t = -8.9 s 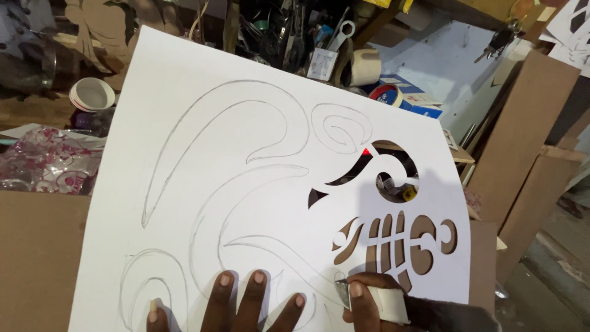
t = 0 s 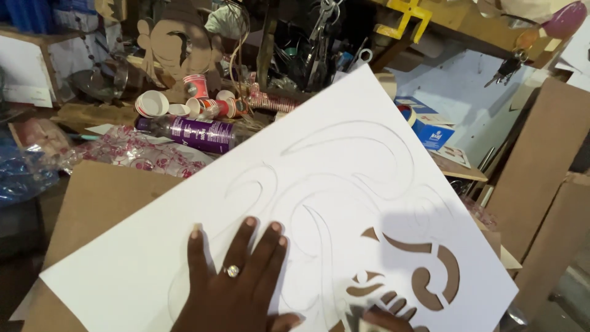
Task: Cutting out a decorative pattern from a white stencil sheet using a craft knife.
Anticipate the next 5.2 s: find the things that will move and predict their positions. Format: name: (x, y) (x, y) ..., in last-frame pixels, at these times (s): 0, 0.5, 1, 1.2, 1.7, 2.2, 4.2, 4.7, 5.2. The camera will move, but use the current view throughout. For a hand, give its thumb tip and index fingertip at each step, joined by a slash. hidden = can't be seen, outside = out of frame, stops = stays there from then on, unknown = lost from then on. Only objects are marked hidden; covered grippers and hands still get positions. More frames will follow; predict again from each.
white stencil sheet: (297, 242) (277, 232) stops
craft knife with taped grip: hidden (394, 282) (392, 279) (392, 278) (388, 266) (391, 270) hidden hidden hidden
left hand: (294, 315)/(277, 240) (299, 312)/(298, 252) (298, 309)/(297, 250) (299, 308)/(297, 249) (297, 307)/(295, 249) (297, 304)/(296, 247) (292, 303)/(290, 248) stops

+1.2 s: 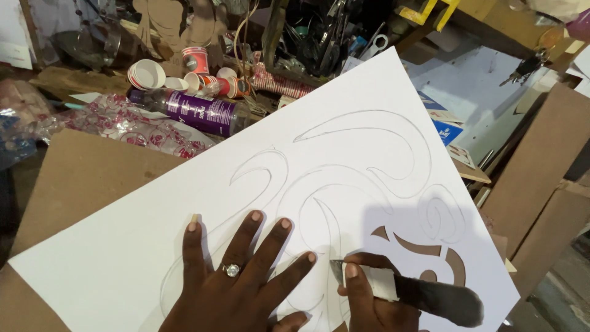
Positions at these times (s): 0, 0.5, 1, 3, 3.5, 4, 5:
craft knife with taped grip: (406, 290) (403, 276) (406, 281) hidden hidden hidden (412, 265)

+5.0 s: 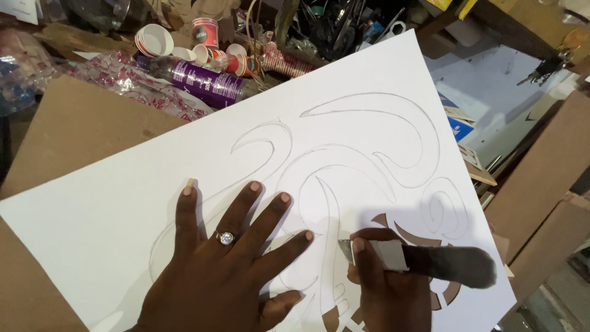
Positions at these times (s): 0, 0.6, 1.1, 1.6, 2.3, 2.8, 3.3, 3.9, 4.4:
craft knife with taped grip: (415, 259) (412, 270) (410, 282) (405, 291) (404, 296) (418, 297) (426, 313) (439, 309) (441, 309)
narrow white paper strip: (330, 267) (330, 267) (330, 267) (330, 267) (330, 267) (336, 279) (346, 292) (351, 278) (356, 276)
left hand: (296, 296)/(303, 236) (295, 295)/(303, 235) (295, 297)/(303, 233) (296, 296)/(301, 233) (296, 298)/(300, 235) (296, 298)/(301, 234) (299, 298)/(306, 241) (334, 291)/(324, 279) (333, 290)/(324, 284)
right hand: (357, 238)/(357, 242) (348, 248)/(353, 257) (342, 254)/(352, 271) (343, 272)/(351, 281) (344, 278)/(352, 279) (355, 283)/(357, 281) (366, 285)/(364, 285) (397, 287)/(389, 280) (395, 286)/(387, 281)

